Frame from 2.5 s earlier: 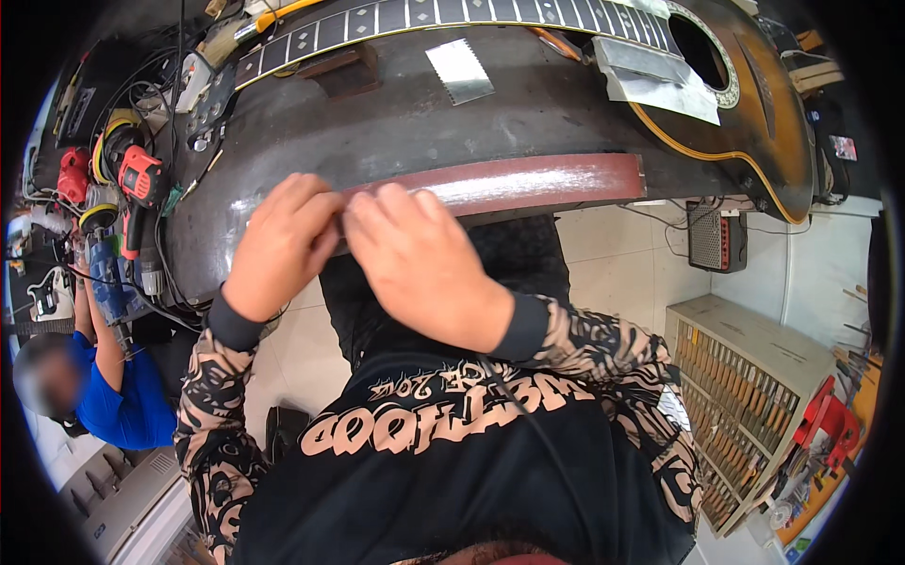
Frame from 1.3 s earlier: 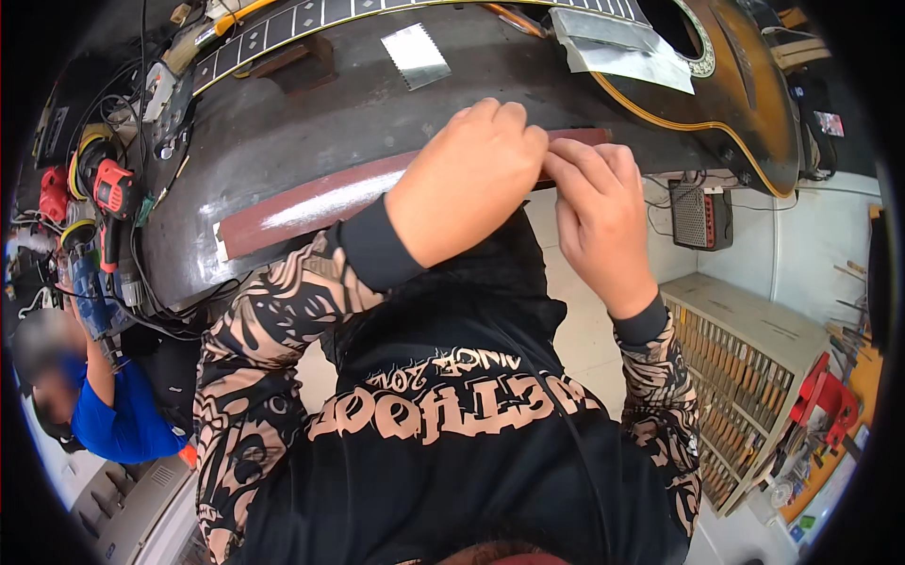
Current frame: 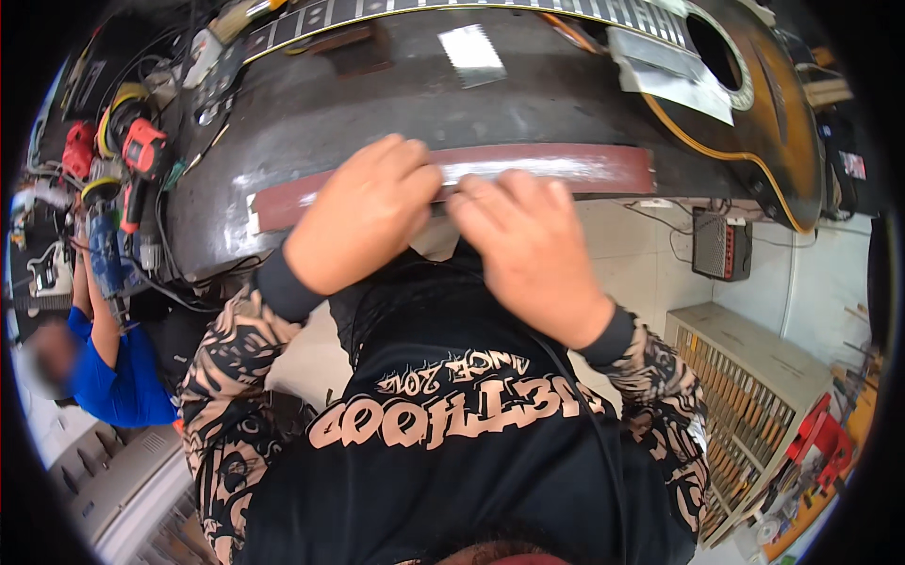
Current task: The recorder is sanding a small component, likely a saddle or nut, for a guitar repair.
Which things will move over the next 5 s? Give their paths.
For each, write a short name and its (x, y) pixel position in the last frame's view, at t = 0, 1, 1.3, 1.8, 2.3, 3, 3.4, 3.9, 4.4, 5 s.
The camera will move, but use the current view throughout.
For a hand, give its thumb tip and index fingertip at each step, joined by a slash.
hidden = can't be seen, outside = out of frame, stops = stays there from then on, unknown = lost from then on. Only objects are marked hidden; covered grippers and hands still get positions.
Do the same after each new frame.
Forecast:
left hand: (412, 203)/(429, 180) (335, 219)/(341, 195) (422, 198)/(430, 179) (364, 191)/(376, 174) (526, 165)/(535, 154) (489, 181)/(502, 165) (369, 193)/(384, 172) (547, 168)/(557, 157) (346, 194)/(363, 174) (319, 201)/(333, 181)
right hand: (477, 235)/(458, 202) (363, 240)/(368, 229) (465, 228)/(462, 215) (422, 233)/(416, 215) (584, 211)/(574, 194) (545, 216)/(535, 199) (425, 227)/(416, 209) (601, 205)/(590, 190) (406, 227)/(397, 206) (375, 232)/(361, 214)

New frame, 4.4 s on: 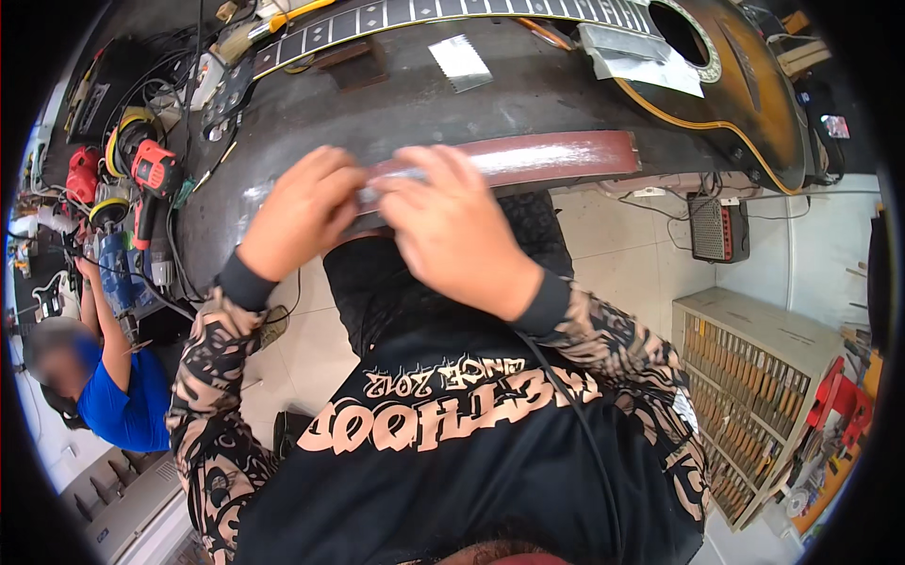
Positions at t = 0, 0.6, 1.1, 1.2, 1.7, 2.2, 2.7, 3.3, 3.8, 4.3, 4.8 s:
thin white guitar saddle: hidden hidden hidden hidden hidden hidden hidden (335, 243) (411, 237) (412, 237) (417, 220)
left hand: (355, 197)/(370, 177) (329, 206)/(342, 185) (529, 165)/(540, 151) (463, 177)/(475, 159) (509, 165)/(516, 152) (325, 213)/(338, 189) (459, 179)/(467, 167) (328, 249)/(318, 243) (402, 227)/(399, 228) (406, 231)/(400, 231) (418, 242)/(407, 229)
right hand: (414, 222)/(405, 203) (385, 230)/(371, 213) (594, 191)/(574, 177) (530, 201)/(509, 187) (566, 189)/(548, 176) (371, 235)/(359, 215) (520, 205)/(504, 190) (334, 257)/(324, 238) (409, 242)/(415, 238) (420, 252)/(417, 238) (428, 219)/(424, 215)

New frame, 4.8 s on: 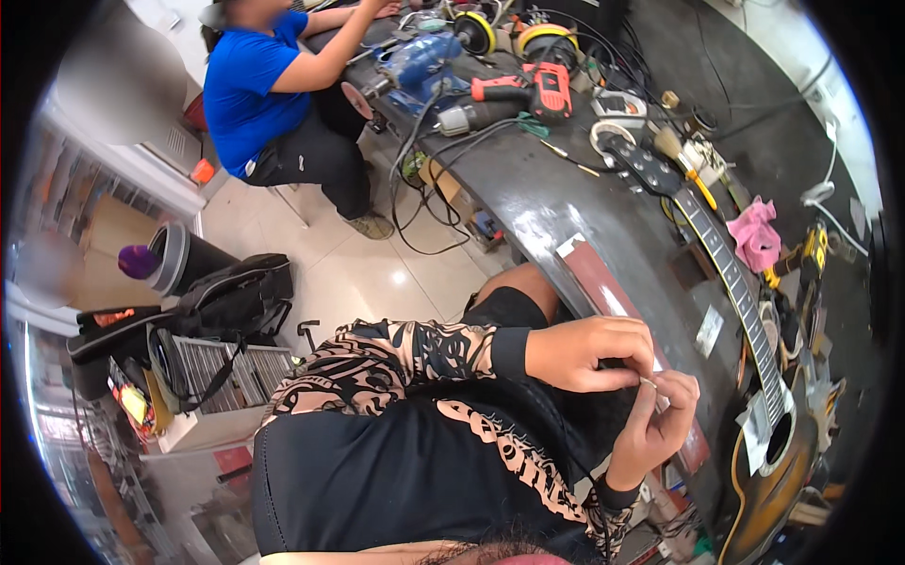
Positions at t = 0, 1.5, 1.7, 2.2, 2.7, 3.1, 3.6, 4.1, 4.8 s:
thin white guitar saddle: (646, 380) hidden hidden (676, 407) (662, 381) (626, 324) (667, 392) (650, 357) (595, 277)
left hand: (629, 386)/(643, 378) (659, 404)/(665, 398) (659, 409)/(664, 402) (656, 396)/(664, 394) (635, 367)/(648, 363) (600, 319)/(616, 315) (643, 381)/(655, 376) (626, 349)/(640, 345) (573, 268)/(590, 269)
right hand: (643, 384)/(654, 384) (658, 432)/(674, 412) (659, 433)/(674, 417) (662, 429)/(676, 415) (646, 403)/(660, 385) (613, 359)/(630, 337) (649, 419)/(665, 395) (635, 387)/(650, 364) (590, 310)/(607, 290)

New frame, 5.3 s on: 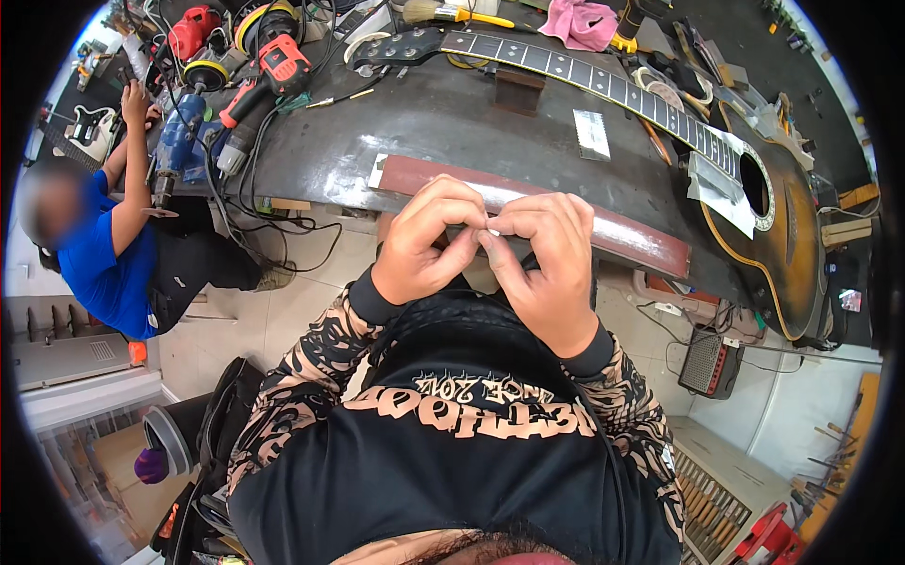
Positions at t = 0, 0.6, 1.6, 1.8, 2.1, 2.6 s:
thin white guitar saddle: (491, 230) (506, 250) (495, 257) (493, 257) (496, 257) (500, 252)
left hand: (473, 230)/(480, 221) (497, 252)/(500, 235) (476, 258)/(490, 239) (475, 258)/(485, 230) (479, 259)/(482, 229) (470, 255)/(471, 225)
right hand: (483, 238)/(496, 229) (498, 252)/(512, 247) (513, 270)/(529, 260) (518, 268)/(536, 260) (523, 266)/(539, 258) unknown

